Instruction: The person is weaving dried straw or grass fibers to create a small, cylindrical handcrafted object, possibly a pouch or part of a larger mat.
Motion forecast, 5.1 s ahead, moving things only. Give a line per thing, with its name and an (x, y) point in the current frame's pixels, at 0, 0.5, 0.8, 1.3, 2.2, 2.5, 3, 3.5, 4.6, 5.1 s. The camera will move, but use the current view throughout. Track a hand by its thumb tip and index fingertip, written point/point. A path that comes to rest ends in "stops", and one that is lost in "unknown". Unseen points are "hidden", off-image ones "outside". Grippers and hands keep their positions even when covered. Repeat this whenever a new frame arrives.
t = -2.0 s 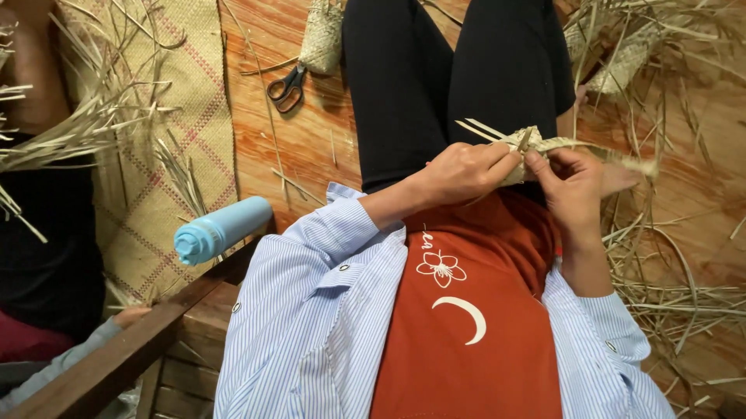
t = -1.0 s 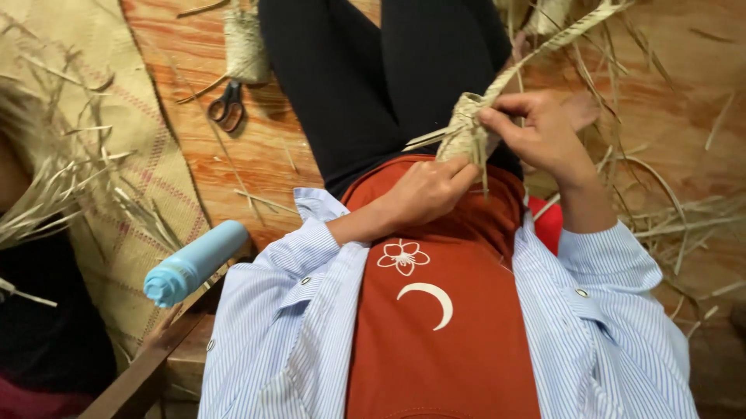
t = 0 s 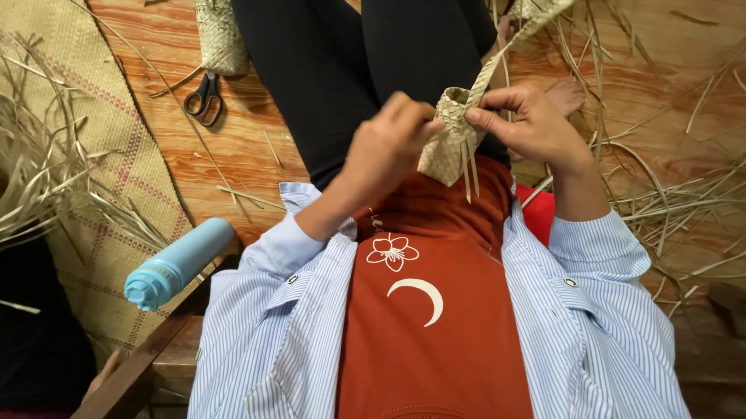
small woven straw pouch with braided strap: (451, 137) (448, 139) (447, 136) (440, 129) (431, 128) (433, 133) (430, 135) (431, 133) (438, 135) (443, 134)
left hand: (441, 128)/(432, 117) (437, 145)/(432, 148) (432, 139)/(428, 143) (430, 139)/(416, 136) (426, 116)/(418, 133) (423, 116)/(422, 135) (423, 117)/(421, 135) (423, 111)/(423, 130) (421, 139)/(413, 140) (424, 149)/(415, 144)
right hand: (469, 118)/(478, 135) (463, 125)/(474, 140) (466, 127)/(490, 123) (457, 150)/(462, 149) (451, 140)/(456, 142) (439, 112)/(444, 96) (433, 118)/(445, 117) (427, 130)/(446, 119) (455, 124)/(454, 114) (458, 120)/(462, 115)

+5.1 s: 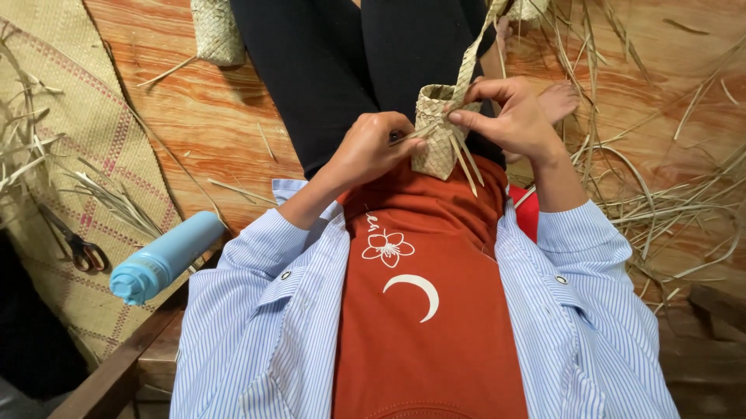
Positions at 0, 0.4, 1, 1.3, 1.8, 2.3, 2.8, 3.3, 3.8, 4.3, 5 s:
small woven straw pouch with braided strap: (441, 132) (436, 133) (434, 134) (435, 135) (434, 138) (436, 115) (432, 125) stops
left hand: (422, 147)/(413, 141) (414, 149)/(402, 150) (401, 150)/(399, 154) (401, 152)/(393, 156) (431, 136)/(408, 128) (429, 114)/(424, 116) (423, 97)/(403, 123) (426, 93)/(413, 120) (417, 121)/(422, 117) (423, 134)/(426, 122) (422, 133)/(422, 127)
right hand: (457, 118)/(460, 113) (448, 126)/(445, 108) (436, 134)/(442, 113) (436, 126)/(444, 115) (439, 130)/(450, 87) (453, 146)/(460, 138) (446, 138)/(448, 139) (446, 140)/(447, 140) (447, 139)/(449, 139) (448, 136)/(450, 138) (443, 116)/(442, 96)

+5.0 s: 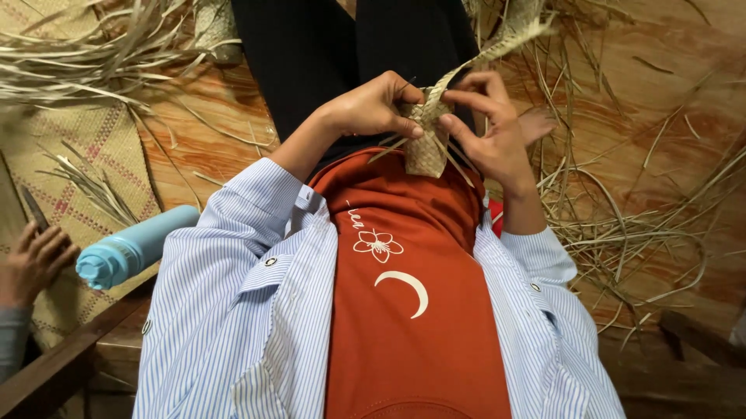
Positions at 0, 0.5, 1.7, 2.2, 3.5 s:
left hand: (419, 136)/(419, 130) (420, 135)/(422, 130) (407, 128)/(420, 130) (408, 131)/(408, 138) (402, 138)/(399, 149)
right hand: (441, 121)/(442, 101) (414, 119)/(414, 105) (439, 123)/(431, 105) (439, 131)/(433, 114) (440, 140)/(439, 122)

